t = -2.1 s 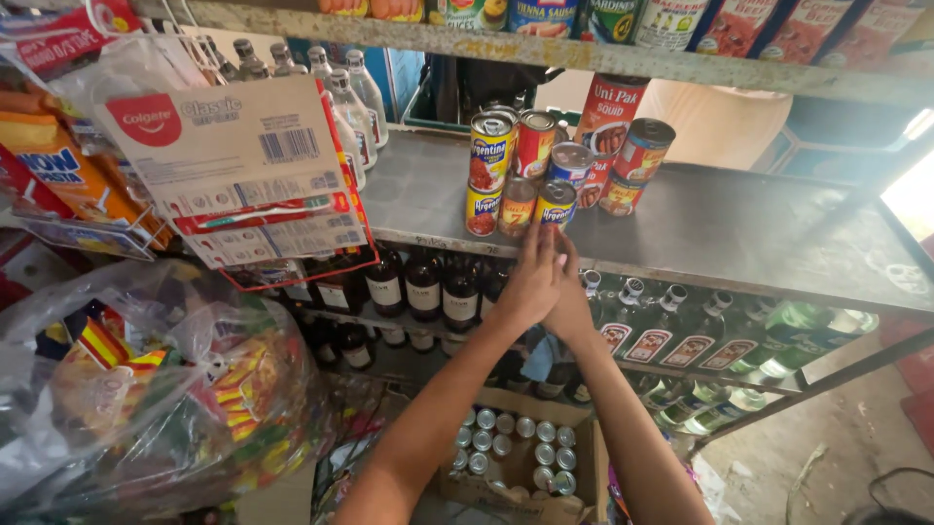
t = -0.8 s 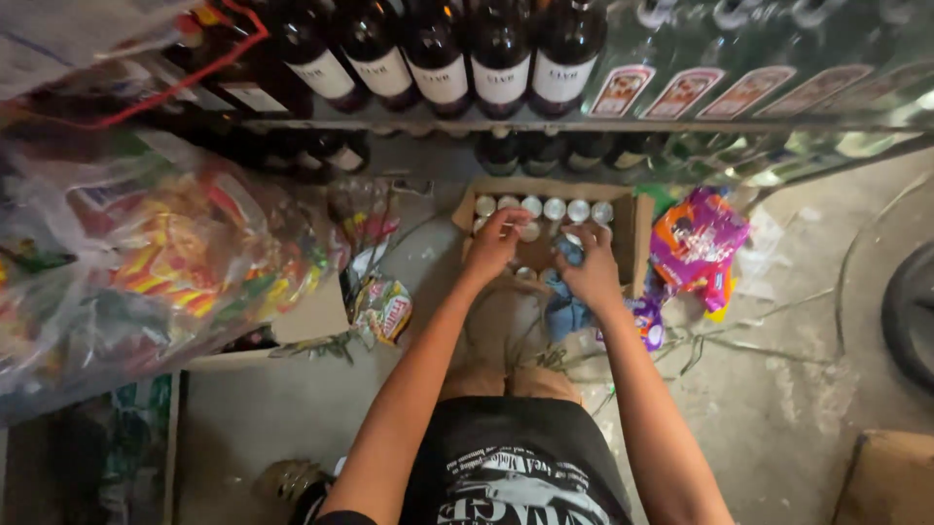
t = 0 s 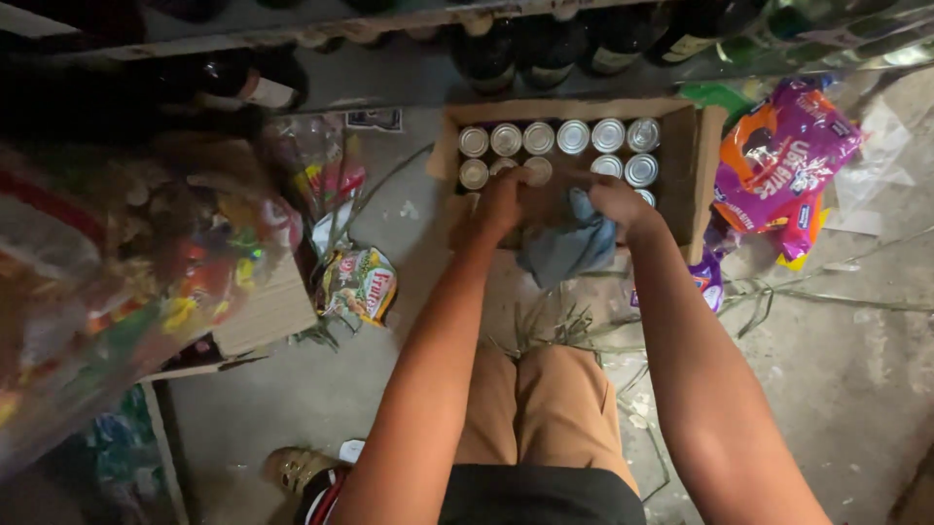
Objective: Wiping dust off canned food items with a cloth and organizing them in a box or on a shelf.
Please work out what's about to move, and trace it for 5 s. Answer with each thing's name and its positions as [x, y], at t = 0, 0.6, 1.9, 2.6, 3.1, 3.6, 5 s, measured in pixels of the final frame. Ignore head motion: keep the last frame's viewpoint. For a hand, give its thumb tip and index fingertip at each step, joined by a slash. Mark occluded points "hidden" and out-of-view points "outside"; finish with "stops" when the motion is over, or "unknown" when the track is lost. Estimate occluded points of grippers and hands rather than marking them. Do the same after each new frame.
blue cloth: [571, 244] [565, 260] [592, 341] [644, 422] [641, 508] [598, 510] outside
orange and red Lucky 7 can: [537, 172] [534, 181] [524, 221] [556, 322] [562, 365] [530, 381] [533, 350]
left hand: [514, 194]/[531, 171] [523, 196]/[527, 161] [500, 221]/[493, 188] [522, 246]/[586, 260] [542, 289]/[580, 264] [478, 302]/[548, 261] [491, 264]/[558, 299]
right hand: [582, 200]/[564, 182] [560, 222]/[545, 177] [609, 295]/[564, 231] [619, 375]/[638, 332] [611, 461]/[608, 461] [574, 474]/[564, 471] outside

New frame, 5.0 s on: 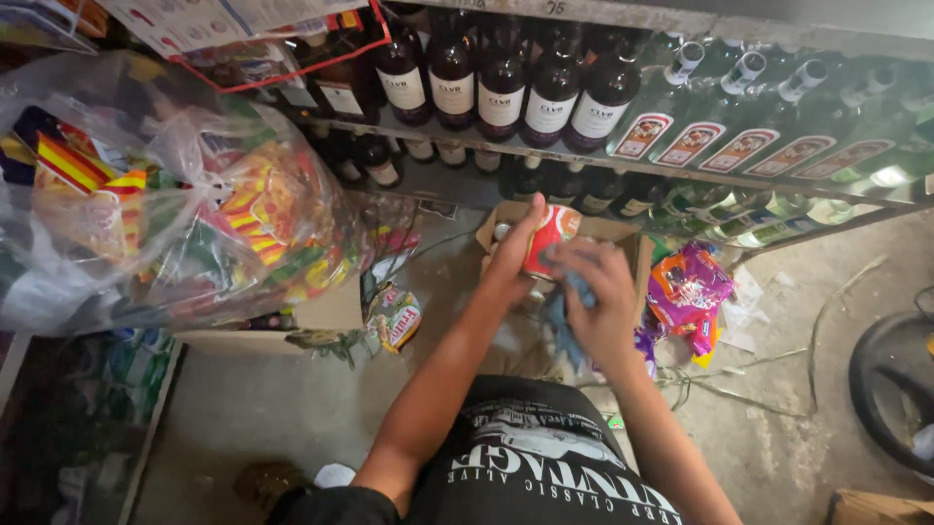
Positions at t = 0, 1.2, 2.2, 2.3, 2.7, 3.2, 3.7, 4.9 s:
blue cloth: [568, 318] [587, 266] [568, 314] [573, 287] [558, 326] [562, 324] [557, 322] [585, 330]
left hand: [535, 200]/[564, 225] [547, 204]/[563, 207] [525, 221]/[549, 211] [526, 210]/[553, 221] [532, 203]/[551, 213] [515, 199]/[542, 193] [523, 195]/[548, 208] [568, 260]/[549, 214]
right hand: [565, 279]/[556, 258] [582, 238]/[579, 212] [567, 270]/[556, 245] [572, 240]/[570, 215] [557, 277]/[551, 256] [559, 276]/[551, 255] [557, 272]/[553, 253] [570, 267]/[567, 245]

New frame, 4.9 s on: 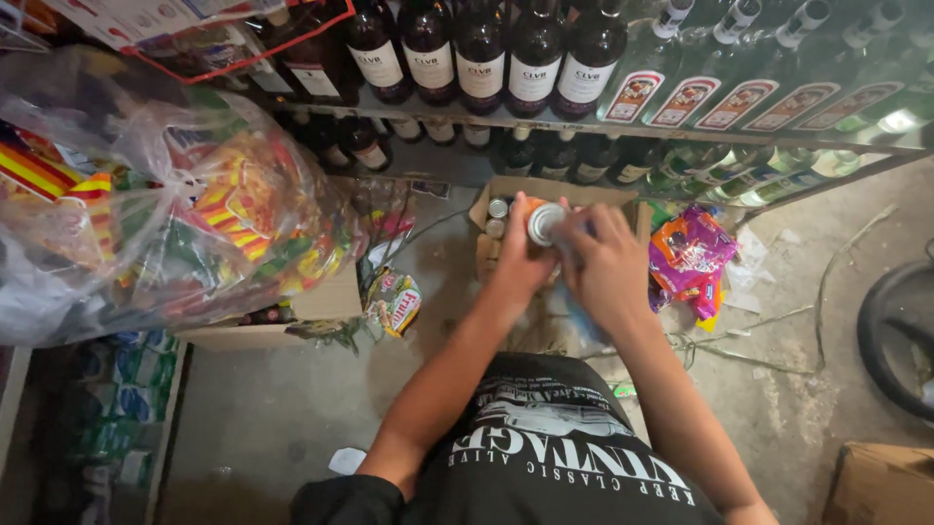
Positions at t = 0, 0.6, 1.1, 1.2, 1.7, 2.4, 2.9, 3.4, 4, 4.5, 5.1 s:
blue cloth: [582, 314] [563, 246] [561, 272] [567, 311] [601, 293] [578, 266] [560, 298] [579, 332] [684, 298] [689, 285] [565, 319]
orange and red Lucky 7 can: [543, 222] [548, 219] [543, 213] [538, 220] [561, 226] [562, 230] [554, 232] [551, 230] [558, 232] [562, 239] [555, 233]
left hand: [563, 241]/[542, 193] [567, 235]/[551, 191] [554, 227]/[540, 185] [519, 191]/[547, 196] [569, 249]/[578, 199] [563, 240]/[582, 203] [565, 231]/[566, 207] [556, 249]/[565, 210] [571, 250]/[574, 212] [583, 266]/[578, 214] [561, 258]/[569, 214]
right hand: [565, 250]/[560, 227] [569, 235]/[558, 204] [563, 255]/[545, 225] [571, 266]/[551, 242] [591, 245]/[591, 220] [576, 250]/[567, 226] [563, 270]/[553, 247] [570, 277]/[551, 248] [594, 247]/[582, 219] [591, 242]/[579, 220] [567, 272]/[555, 246]

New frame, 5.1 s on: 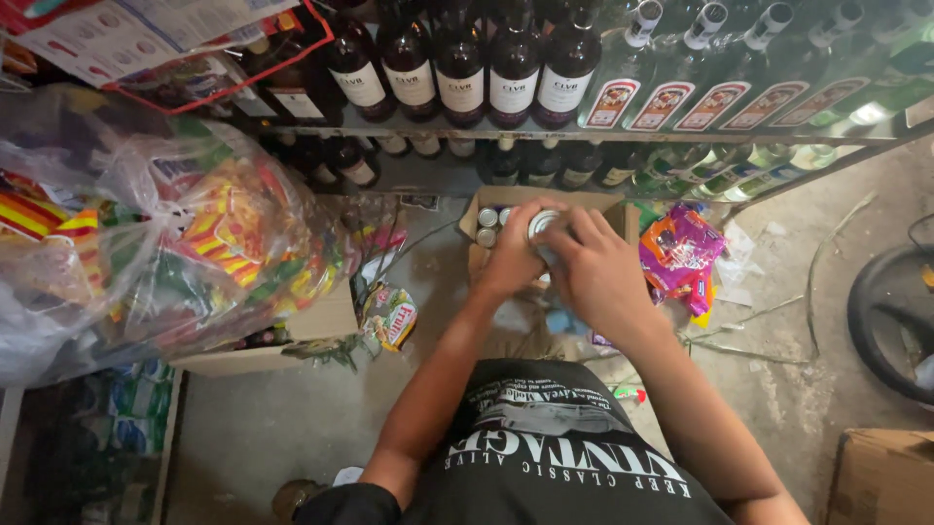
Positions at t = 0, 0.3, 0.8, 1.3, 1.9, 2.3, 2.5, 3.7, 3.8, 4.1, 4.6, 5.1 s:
blue cloth: [558, 312] [660, 280] [555, 287] [552, 319] [578, 326] [572, 316] [624, 253] [563, 319] [574, 235] [560, 320] [564, 293] [558, 307]
orange and red Lucky 7 can: [544, 227] [549, 236] [544, 228] [543, 228] [544, 232] [543, 226] [542, 219] [532, 210] [534, 210] [534, 208] [537, 212] [531, 219]
left hand: [551, 252]/[556, 208] [569, 256]/[568, 214] [554, 242]/[562, 208] [549, 240]/[559, 210] [561, 246]/[562, 213] [559, 250]/[563, 207] [547, 217]/[539, 182] [523, 207]/[539, 184] [508, 187]/[539, 187] [507, 181]/[521, 178] [554, 240]/[531, 189] [507, 189]/[517, 160]
right hand: [557, 265]/[543, 239] [574, 249]/[567, 225] [556, 255]/[544, 233] [548, 272]/[537, 243] [576, 278]/[559, 247] [568, 267]/[553, 240] [617, 207]/[619, 191] [561, 268]/[543, 236] [574, 248]/[564, 218] [553, 268]/[541, 235] [553, 240]/[548, 217] [550, 270]/[540, 246]

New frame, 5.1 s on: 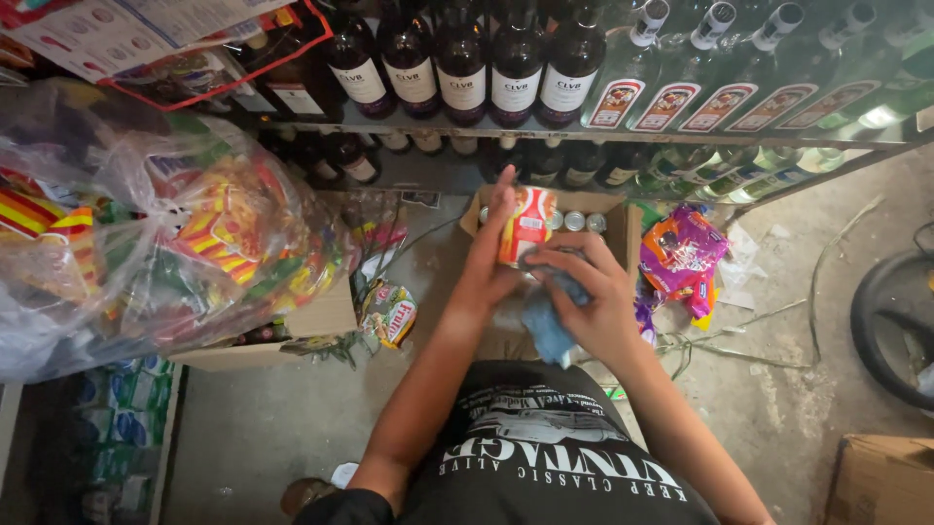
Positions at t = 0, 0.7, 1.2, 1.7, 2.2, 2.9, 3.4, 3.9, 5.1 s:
blue cloth: [550, 318] [559, 289] [547, 323] [539, 318] [543, 320] [595, 213] [593, 69] outside [606, 24]
orange and red Lucky 7 can: [527, 227] [528, 228] [521, 228] [518, 228] [519, 223] [557, 92] outside outside outside
left hand: [503, 198]/[514, 169] [504, 199]/[536, 198] [488, 195]/[524, 192] [488, 201]/[517, 187] [543, 260]/[538, 203] [509, 122]/[496, 65] outside outside outside
right hand: [544, 281]/[534, 257] [553, 242]/[548, 223] [535, 279]/[531, 254] [530, 273]/[522, 250] [539, 264]/[539, 241] [577, 125]/[608, 53] outside outside outside

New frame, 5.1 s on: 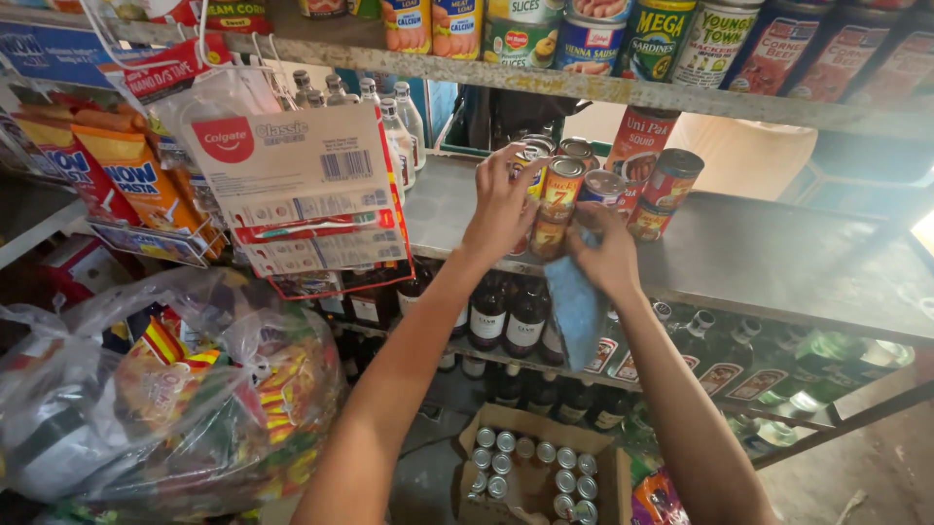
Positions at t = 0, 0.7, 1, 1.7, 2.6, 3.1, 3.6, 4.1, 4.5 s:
blue cloth: [575, 306] [578, 457] outside [550, 519] outside [541, 519] [584, 510] [572, 471] [516, 435]
small can with silver lid: [498, 487] [498, 487] [498, 487] [498, 487] [503, 473] [512, 457] [588, 442] stops
left hand: [532, 204]/[543, 158] [542, 393]/[548, 373] [528, 465]/[535, 448] [488, 480]/[499, 470] [498, 469]/[506, 459] [502, 470]/[518, 442] [585, 457]/[598, 433] [554, 452]/[564, 440] [522, 443]/[526, 404]
right hand: [570, 232]/[581, 207] [559, 393]/[556, 379] [558, 466]/[551, 460] [558, 480]/[545, 469] [527, 490]/[514, 482] [543, 477]/[534, 470] [604, 473]/[596, 454] [605, 442]/[596, 437] [536, 415]/[527, 409]

